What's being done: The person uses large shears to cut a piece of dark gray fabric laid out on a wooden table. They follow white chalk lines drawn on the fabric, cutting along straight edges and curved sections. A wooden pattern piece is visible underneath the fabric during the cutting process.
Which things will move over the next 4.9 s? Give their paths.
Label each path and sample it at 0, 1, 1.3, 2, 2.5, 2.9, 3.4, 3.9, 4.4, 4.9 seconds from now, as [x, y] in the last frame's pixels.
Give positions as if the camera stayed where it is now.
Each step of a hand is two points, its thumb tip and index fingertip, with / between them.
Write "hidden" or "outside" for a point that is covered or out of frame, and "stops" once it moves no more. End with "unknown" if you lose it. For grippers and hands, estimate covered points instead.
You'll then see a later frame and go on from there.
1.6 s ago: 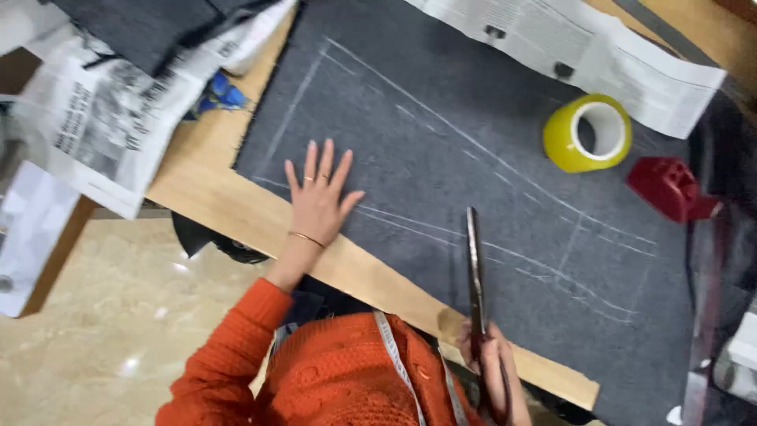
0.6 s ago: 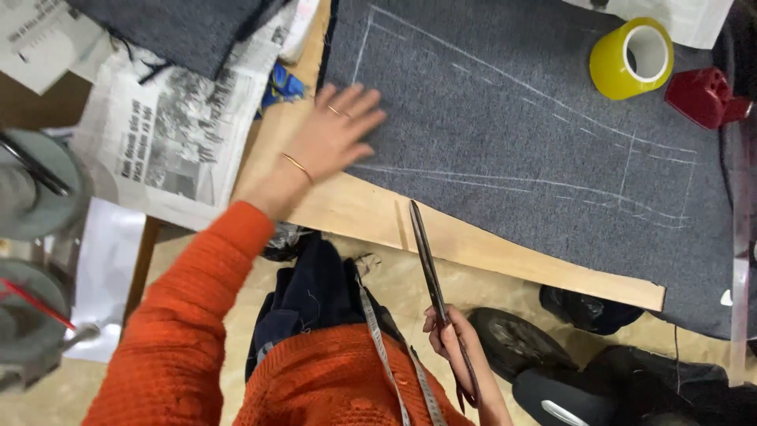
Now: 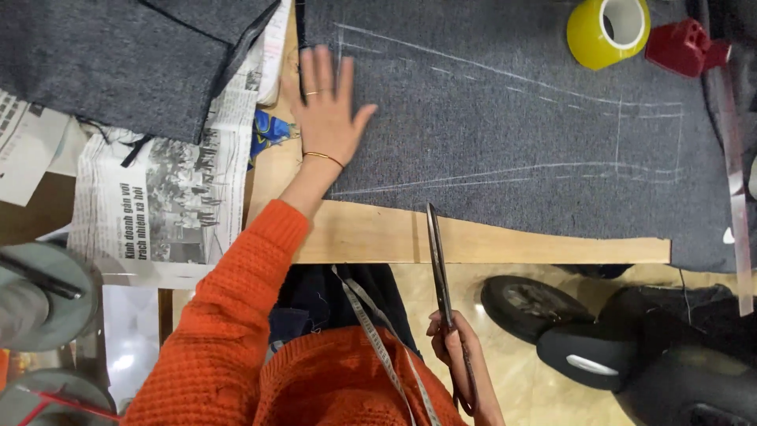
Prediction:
large shears with maroon handles: [446, 310] [412, 311] [411, 312] [354, 264] [384, 307] [367, 293] [326, 258] [322, 250] [323, 251] [322, 221]
left hand: [380, 103]/[348, 53] [394, 66]/[396, 22] unknown
right hand: [450, 322]/[430, 326] [414, 324]/[400, 326] [419, 329]/[394, 328] [369, 283]/[339, 280] [404, 324]/[364, 318] [390, 308]/[351, 305] [328, 270]/[307, 264] [322, 263]/[304, 259] [317, 255]/[308, 273] [322, 226]/[306, 248]

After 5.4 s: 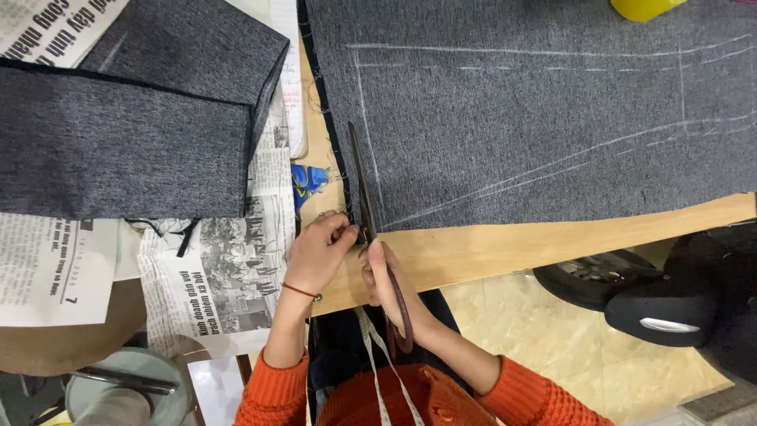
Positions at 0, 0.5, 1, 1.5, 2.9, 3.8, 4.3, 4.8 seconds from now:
large shears with maroon handles: [371, 237] [367, 218] [366, 202] [360, 170] [353, 144] [360, 138] stops
left hand: [356, 231]/[352, 240] [352, 232]/[348, 240] [347, 234]/[339, 247] stops
right hand: [379, 239]/[362, 263] [369, 216]/[362, 250] [366, 194]/[359, 230] [359, 164]/[349, 202] [351, 134]/[340, 173] [361, 127]/[346, 170] stops

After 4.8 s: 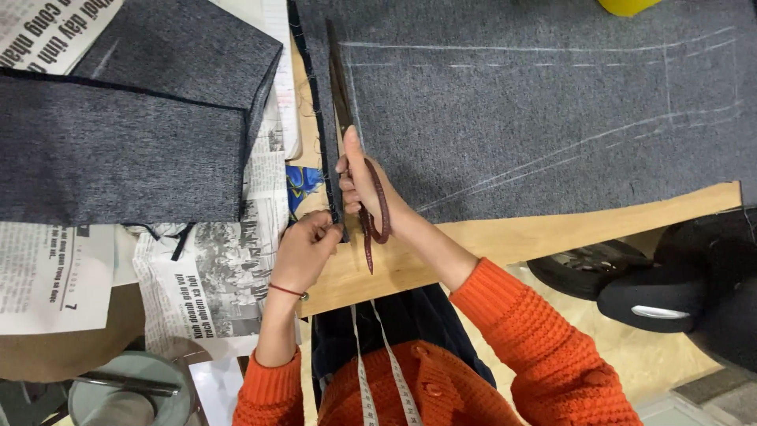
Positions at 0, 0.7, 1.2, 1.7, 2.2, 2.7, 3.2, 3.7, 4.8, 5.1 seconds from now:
large shears with maroon handles: [350, 136] [351, 139] [455, 266] [605, 317] [550, 327] [491, 285] [478, 260] [491, 239] [509, 213] [508, 214]
dark gray fabric with chalk lines: [530, 109] [530, 111] [532, 111] [532, 111] [536, 114] [502, 104] [508, 107] [535, 104] [550, 105] [555, 107]
left hand: [340, 233]/[335, 244] [338, 230]/[336, 244] [353, 222]/[335, 216] [475, 213]/[477, 205] [447, 229]/[452, 203] [442, 199]/[446, 194] stops
right hand: [349, 128]/[337, 168] [350, 135]/[337, 172] [479, 275]/[452, 297] [629, 330]/[583, 340] [580, 330]/[524, 340] [515, 291]/[460, 289] [488, 254]/[448, 264] [507, 228]/[462, 234] [523, 201]/[477, 215] [521, 199]/[479, 216]

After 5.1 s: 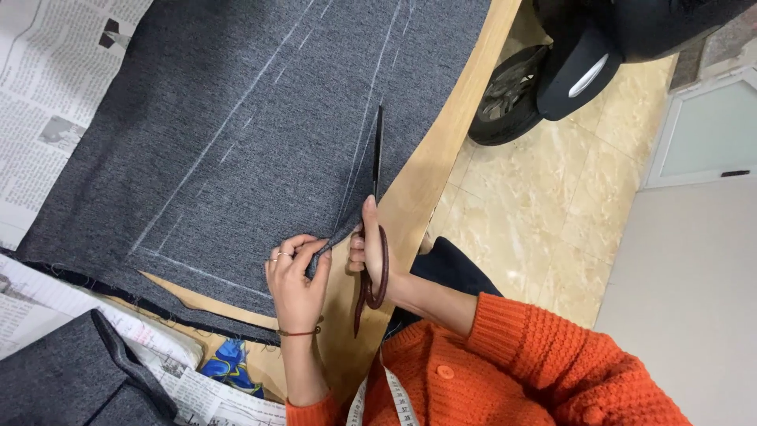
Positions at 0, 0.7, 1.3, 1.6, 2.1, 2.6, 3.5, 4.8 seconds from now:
large shears with maroon handles: [374, 211] [373, 199] [374, 194] [372, 173] [372, 170] [372, 169] [372, 155] [377, 117]
right hand: [367, 194]/[361, 233] [364, 186]/[353, 217] [368, 178]/[361, 212] [371, 156]/[349, 156] [371, 151]/[340, 175] [372, 151]/[362, 155] [373, 132]/[365, 172] [382, 94]/[366, 132]

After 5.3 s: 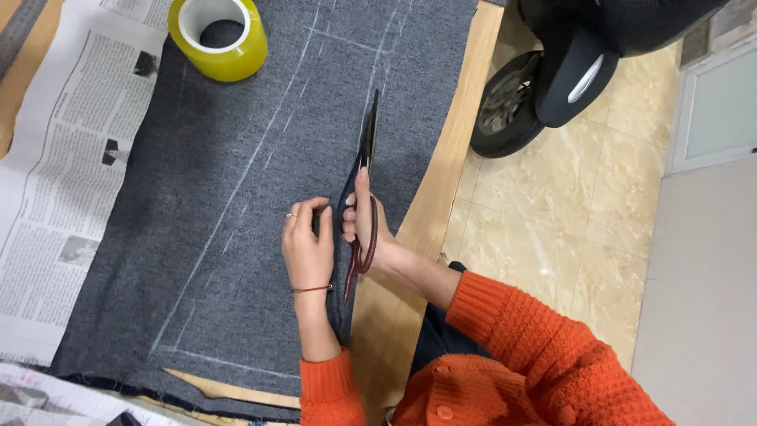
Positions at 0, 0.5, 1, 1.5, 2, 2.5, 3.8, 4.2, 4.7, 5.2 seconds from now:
large shears with maroon handles: [364, 187] [365, 174] [366, 164] [370, 153] [367, 139] [368, 136] [369, 109] [375, 109] [377, 87] [380, 82]
dark gray fabric with chalk lines: [307, 166] [309, 161] [309, 160] [308, 159] [306, 160] [305, 162] [307, 155] [312, 151] stops
left hand: [327, 210]/[325, 204] [336, 221]/[335, 211] [337, 211]/[335, 211] [351, 223]/[338, 213] [339, 221]/[335, 218] stops
right hand: [364, 166]/[351, 200] [365, 154]/[352, 187] [365, 145]/[352, 178] [367, 132]/[357, 167] [368, 117]/[353, 153] [370, 114]/[355, 149] [373, 88]/[357, 124] [378, 89]/[364, 123] [378, 65]/[364, 102] [386, 58]/[367, 94]

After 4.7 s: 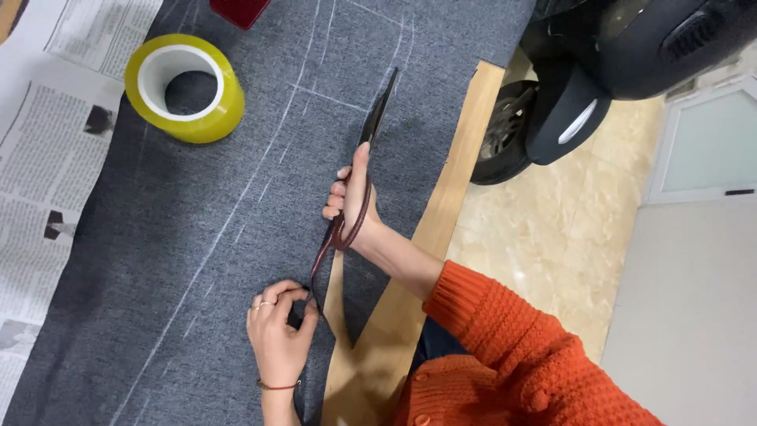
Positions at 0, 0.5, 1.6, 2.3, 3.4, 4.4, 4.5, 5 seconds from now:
large shears with maroon handles: [360, 166] [364, 159] [374, 136] [383, 126] [403, 113] [416, 112] [416, 112] [421, 116]
right hand: [362, 144]/[344, 178] [371, 136]/[348, 170] [382, 115]/[359, 151] [391, 104]/[370, 142] [407, 92]/[394, 134] [418, 89]/[412, 134] stops

